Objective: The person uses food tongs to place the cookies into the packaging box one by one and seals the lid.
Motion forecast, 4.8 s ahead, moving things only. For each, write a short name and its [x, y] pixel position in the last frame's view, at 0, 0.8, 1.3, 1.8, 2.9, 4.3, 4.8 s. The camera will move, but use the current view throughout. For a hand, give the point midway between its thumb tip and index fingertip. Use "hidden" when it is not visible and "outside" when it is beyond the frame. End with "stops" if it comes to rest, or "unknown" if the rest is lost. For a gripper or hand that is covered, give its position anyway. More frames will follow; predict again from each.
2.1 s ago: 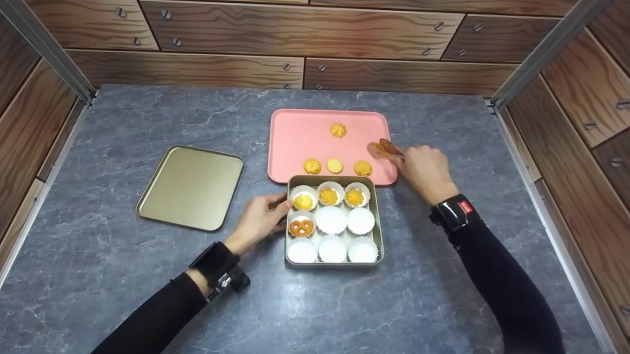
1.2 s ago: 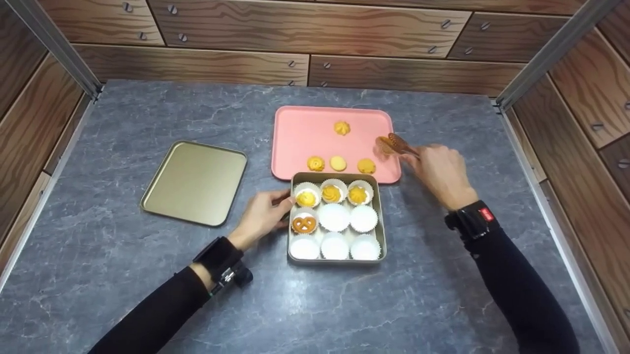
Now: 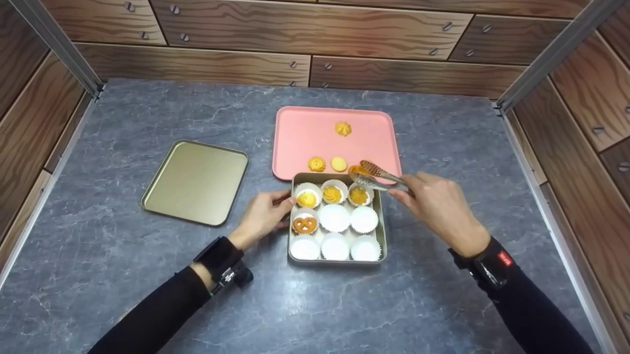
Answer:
metal food tongs: [388, 182] [366, 216] [365, 218] [365, 219] [373, 176] [361, 132] [360, 134]
brown pretzel-shaped cookie: [356, 172] [335, 213] [333, 216] stops
right hand: [402, 193] [380, 224] [377, 223] [375, 225] [387, 190] [372, 141] [371, 145]

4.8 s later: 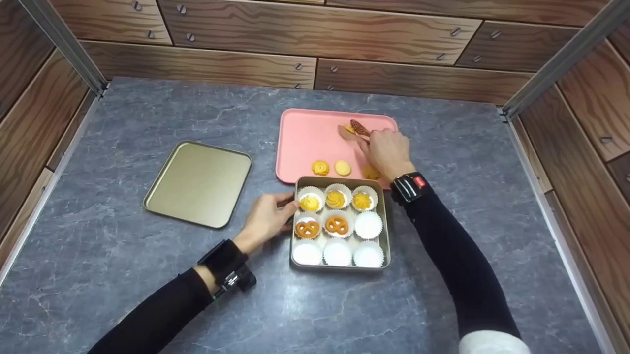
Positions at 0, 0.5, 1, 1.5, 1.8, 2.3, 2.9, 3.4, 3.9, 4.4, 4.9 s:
metal food tongs: [365, 138] [374, 141] [377, 144] [383, 158] [384, 161] [390, 171] [397, 185] [394, 201] [394, 217] [393, 221] [391, 222]
star-swirl butter cookie: [349, 129] [354, 131] [356, 133] [359, 147] [360, 152] [364, 160] [370, 177] [365, 197] [367, 217] [370, 222] [369, 224]
right hand: [376, 150] [381, 155] [384, 157] [390, 168] [394, 173] [402, 183] [410, 197] [406, 209] [408, 225] [409, 228] [407, 230]

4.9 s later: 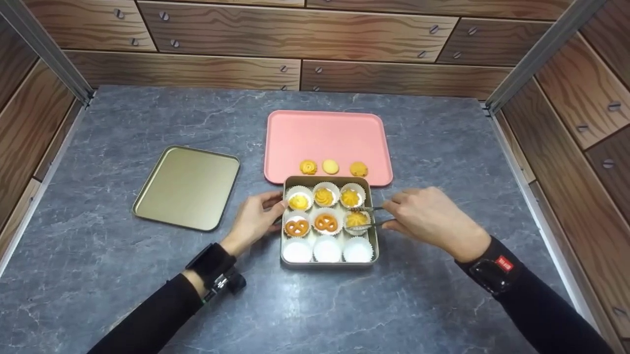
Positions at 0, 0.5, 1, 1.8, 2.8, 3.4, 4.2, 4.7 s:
metal food tongs: [378, 216] [376, 217] [376, 216] [385, 174] [385, 165] [385, 156] stops
flat golden round cookie: [358, 169] [358, 169] [358, 169] [358, 169] [358, 169] [362, 154] stops
right hand: [394, 223] [391, 222] [389, 221] [397, 186] [397, 176] stops

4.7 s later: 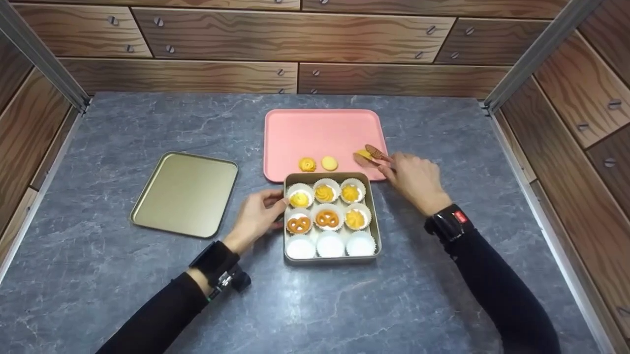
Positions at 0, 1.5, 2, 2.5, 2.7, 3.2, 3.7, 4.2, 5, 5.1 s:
metal food tongs: [383, 160] [394, 160] [386, 168] [362, 196] [355, 205] [335, 230] [328, 239] [328, 239] [345, 176] [349, 167]
flat golden round cookie: [364, 154] [368, 155] [354, 161] [328, 194] [322, 204] [304, 234] [298, 248] stops
right hand: [397, 174] [409, 173] [402, 179] [380, 206] [374, 214] [354, 236] [347, 246] [347, 248] [360, 189] [364, 179]

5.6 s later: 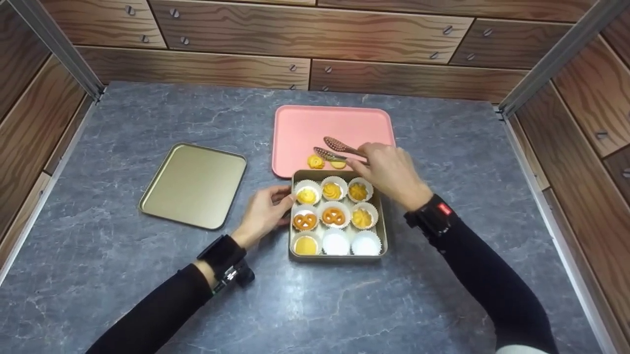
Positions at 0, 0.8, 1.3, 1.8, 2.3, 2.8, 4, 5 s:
metal food tongs: [350, 155] [337, 159] [346, 149] [348, 153] [348, 153] [357, 150] [366, 177] [373, 218]
embossed yellow round cookie: [316, 161] [317, 160] [328, 149] [327, 148] [327, 148] [332, 144] [337, 169] [340, 216]
right hand: [363, 168] [351, 168] [360, 161] [362, 164] [361, 165] [369, 164] [383, 190] [388, 225]

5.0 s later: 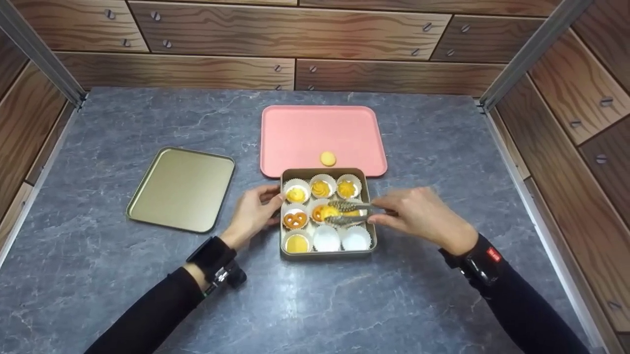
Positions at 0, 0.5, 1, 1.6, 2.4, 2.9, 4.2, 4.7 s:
metal food tongs: [362, 212] [360, 222] [356, 229] [354, 228] [356, 211] [367, 170] [348, 154] [354, 155]
embossed yellow round cookie: [330, 212] [327, 228] [326, 236] stops
right hand: [377, 219] [374, 228] [370, 232] [365, 232] [372, 217] [377, 182] [360, 166] [365, 166]

